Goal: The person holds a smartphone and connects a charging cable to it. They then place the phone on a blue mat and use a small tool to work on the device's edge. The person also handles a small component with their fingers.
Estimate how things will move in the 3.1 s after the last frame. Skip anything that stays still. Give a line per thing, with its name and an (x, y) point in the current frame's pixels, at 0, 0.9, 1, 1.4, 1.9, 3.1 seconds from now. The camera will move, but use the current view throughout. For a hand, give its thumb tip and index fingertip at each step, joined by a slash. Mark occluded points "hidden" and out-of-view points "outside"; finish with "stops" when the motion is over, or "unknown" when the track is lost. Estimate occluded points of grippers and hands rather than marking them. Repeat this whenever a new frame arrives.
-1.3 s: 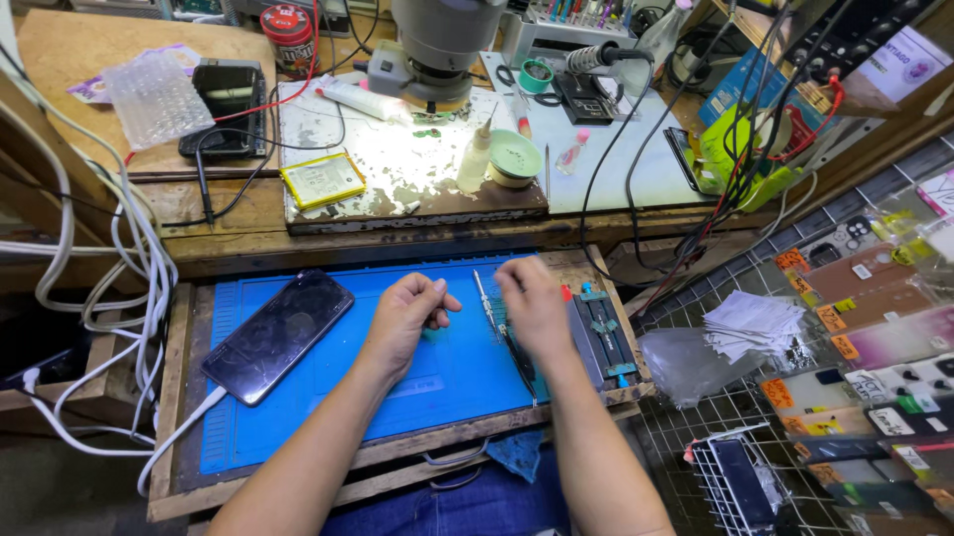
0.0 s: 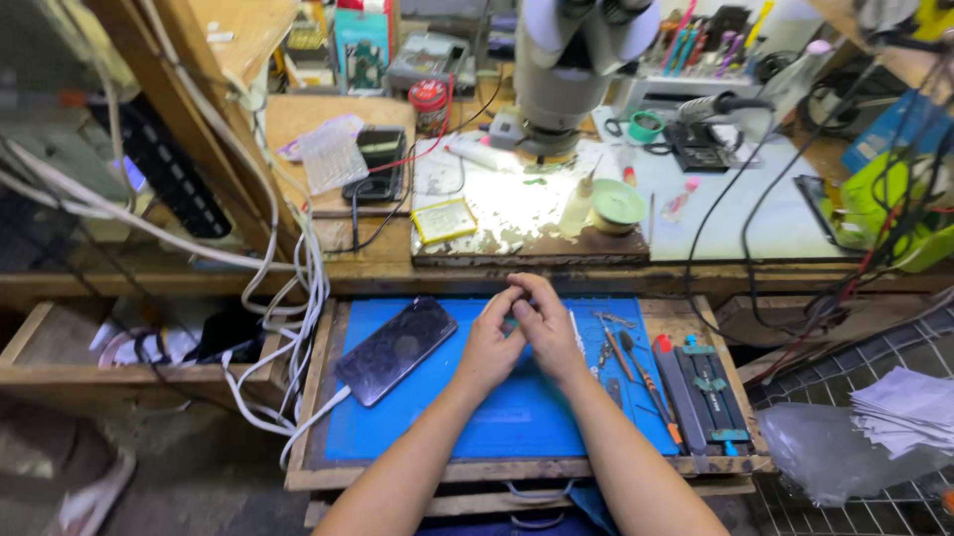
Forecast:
clear plastic tray: (332, 156) (332, 156) (332, 156) (332, 156) (332, 156) (330, 128)
left hand: (532, 317)/(524, 284) (535, 344)/(535, 331) (536, 345)/(535, 333) (557, 371)/(554, 301) (564, 379)/(553, 297) (385, 137)/(353, 141)
right hand: (517, 303)/(513, 277) (476, 388)/(495, 287) (479, 390)/(495, 289) (576, 286)/(533, 343) (552, 293)/(532, 340) (495, 325)/(499, 319)

